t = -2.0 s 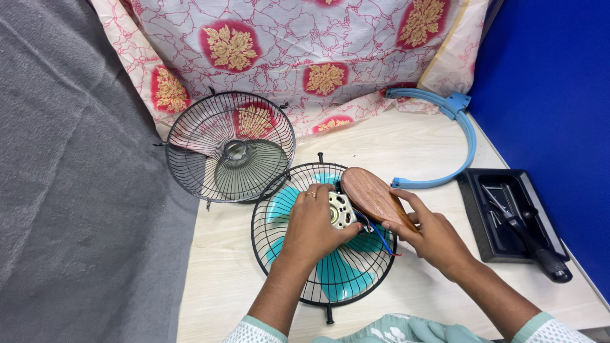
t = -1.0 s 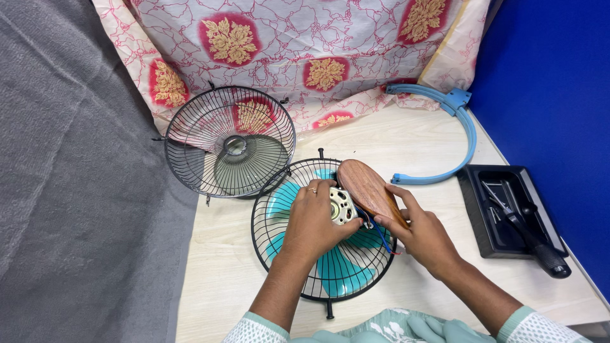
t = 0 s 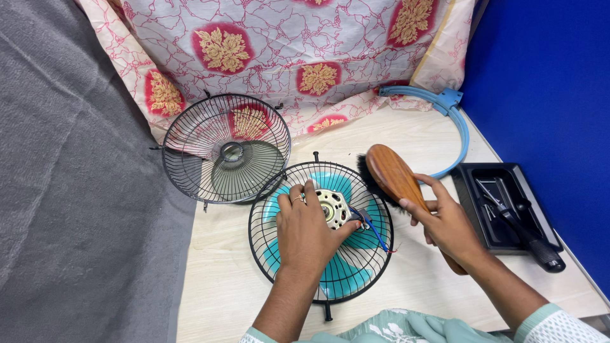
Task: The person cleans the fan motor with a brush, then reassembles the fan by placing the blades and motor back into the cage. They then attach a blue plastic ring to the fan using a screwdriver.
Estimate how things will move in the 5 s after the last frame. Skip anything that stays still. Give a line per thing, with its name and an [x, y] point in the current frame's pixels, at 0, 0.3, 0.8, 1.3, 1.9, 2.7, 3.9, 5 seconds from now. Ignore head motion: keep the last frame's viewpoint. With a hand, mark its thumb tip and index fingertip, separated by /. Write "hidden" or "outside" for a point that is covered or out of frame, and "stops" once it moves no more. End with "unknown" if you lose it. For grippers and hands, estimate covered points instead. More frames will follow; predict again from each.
wooden brush with black bristles: [401, 186] [361, 185] [364, 191] [379, 190] [382, 189] [394, 195] [364, 192] [393, 180]
fan assembly with teal blades, motor and black cage: [322, 227] [324, 229] [324, 232] [329, 236] stops
left hand: [359, 230]/[307, 184] [355, 234]/[312, 189] [342, 253]/[332, 189] [340, 257]/[344, 195] [339, 269]/[353, 203] [319, 259]/[359, 224] [354, 252]/[326, 192] [351, 254]/[324, 197]
right hand: [399, 202]/[417, 176] [362, 201]/[371, 170] [368, 213]/[371, 178] [382, 213]/[394, 181] [383, 208]/[397, 180] [395, 214]/[409, 189] [368, 214]/[377, 177] [394, 197]/[413, 173]

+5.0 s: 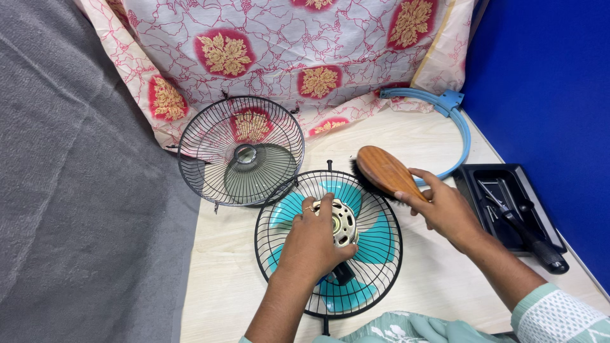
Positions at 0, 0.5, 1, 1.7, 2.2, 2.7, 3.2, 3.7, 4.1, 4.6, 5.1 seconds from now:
wooden brush with black bristles: [395, 180] [372, 192] [405, 188] [396, 186] [413, 212] [414, 201] [377, 190] [399, 186] [413, 188] [401, 179] [381, 184]
fan assembly with teal blades, motor and black cage: [330, 238] [332, 239] [333, 236] [335, 233] [339, 230] stops
left hand: [354, 255]/[326, 199] [347, 263]/[344, 196] [353, 238]/[320, 195] [307, 231]/[270, 221] [304, 197]/[281, 188] [336, 187]/[315, 176] [369, 235]/[346, 187] stops
right hand: [396, 197]/[414, 173] [378, 214]/[389, 182] [410, 205]/[427, 187] [390, 210]/[406, 184] [399, 236]/[423, 213] [404, 213]/[428, 199] [380, 211]/[398, 182] [400, 206]/[421, 187] [413, 195]/[422, 193] [401, 187]/[414, 179] [387, 206]/[404, 181]

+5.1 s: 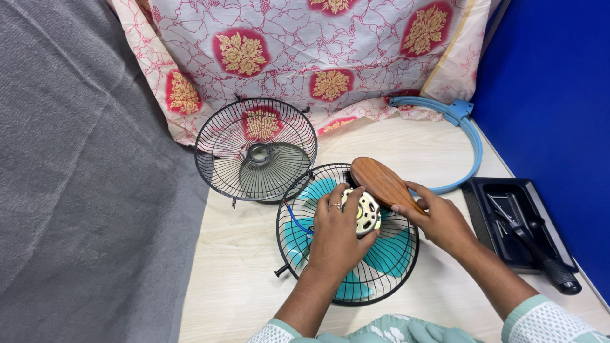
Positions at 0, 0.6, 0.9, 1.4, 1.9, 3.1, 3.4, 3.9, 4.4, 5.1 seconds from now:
wooden brush with black bristles: [389, 189] [407, 190] [414, 186] [377, 185] [396, 176] [374, 180] [387, 171] [369, 160] [356, 173] [373, 149]
right hand: [395, 210]/[412, 187] [409, 199]/[421, 195] [415, 190]/[428, 189] [386, 201]/[393, 179] [402, 190]/[416, 181] [385, 196]/[395, 176] [393, 185]/[408, 176] [387, 164]/[392, 155] [371, 183]/[373, 167] [379, 152]/[396, 168]

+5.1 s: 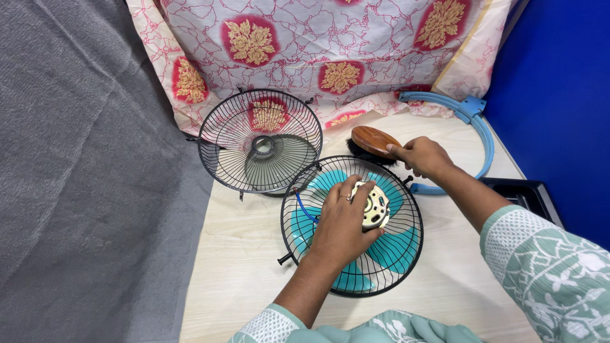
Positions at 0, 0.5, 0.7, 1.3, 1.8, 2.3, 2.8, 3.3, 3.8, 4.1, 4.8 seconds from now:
wooden brush with black bristles: [381, 146] [371, 151] [379, 142] [318, 163] [318, 191] [313, 181] [288, 184] [294, 199] [273, 204] [280, 223] [261, 230]
left hand: [381, 236]/[370, 183] [383, 237]/[372, 183] [385, 239]/[373, 183] [325, 184]/[326, 170] [318, 216]/[311, 186] [314, 201]/[303, 176] [286, 197]/[274, 183] [290, 221]/[279, 202] [273, 227]/[258, 211] [278, 249]/[264, 228] [262, 251]/[249, 238]
right hand: [388, 149]/[404, 166] [380, 145]/[386, 155] [387, 143]/[395, 139] [334, 227]/[326, 185] [333, 235]/[358, 175] [343, 228]/[364, 181] [345, 226]/[366, 180] [341, 228]/[364, 181] [342, 226]/[365, 181] [341, 227]/[364, 181] [360, 209]/[359, 189]

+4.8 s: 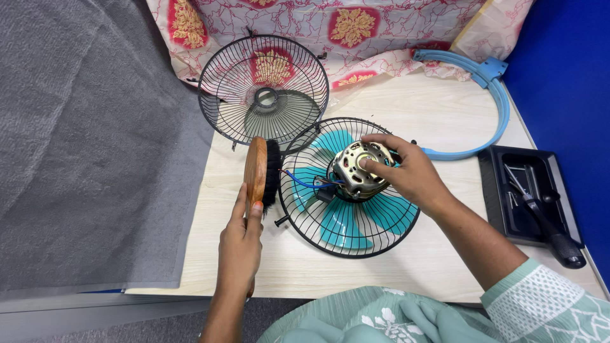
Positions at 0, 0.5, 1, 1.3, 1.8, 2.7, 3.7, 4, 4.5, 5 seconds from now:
wooden brush with black bristles: [257, 186] [276, 188] [259, 203] [274, 212] [282, 201] [282, 194] [320, 171] [317, 169] [306, 173] [276, 186]
fan assembly with teal blades, motor and black cage: [351, 184] [349, 182] [349, 182] [349, 180] [355, 173] [359, 170] [364, 166] [364, 167] [357, 170] [356, 170]
left hand: [258, 206]/[245, 193] [277, 207]/[263, 190] [262, 217]/[249, 207] [274, 232]/[261, 216] [283, 224]/[268, 207] [283, 212]/[270, 196] [328, 194]/[303, 164] [319, 197]/[299, 170] [309, 204]/[289, 172] [286, 210]/[261, 190]
right hand: [362, 166]/[363, 147] [360, 164]/[362, 160] [359, 161]/[369, 145] [347, 205]/[352, 135] [340, 173]/[382, 127] [397, 115]/[409, 105] [408, 156]/[427, 170] [406, 161]/[437, 148] [353, 180]/[375, 126] [354, 186]/[372, 136]

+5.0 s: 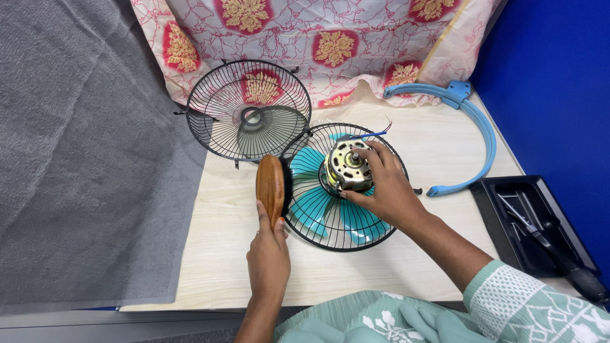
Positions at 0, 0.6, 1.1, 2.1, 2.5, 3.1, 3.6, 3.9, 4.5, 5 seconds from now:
wooden brush with black bristles: [271, 200] [241, 221] stops
fan assembly with teal blades, motor and black cage: [346, 183] [342, 182] [340, 182] [348, 167] [348, 150] [385, 153] [382, 170] [374, 159] [336, 124] [354, 138]
left hand: [281, 223]/[257, 205] [236, 232]/[253, 236] [240, 231]/[247, 254] [266, 166]/[284, 162] [310, 150]/[308, 133] [303, 155]/[288, 144] [291, 172]/[312, 178] [282, 170]/[309, 178] [237, 141]/[263, 138] [262, 154]/[297, 159]
right hand: [345, 198]/[359, 151] [337, 200]/[354, 136] [334, 203]/[354, 136] [377, 149]/[403, 112] [407, 116]/[406, 108] [408, 139]/[377, 144] [404, 165]/[380, 166] [390, 162]/[372, 165] [352, 132]/[339, 136] [363, 140]/[351, 141]

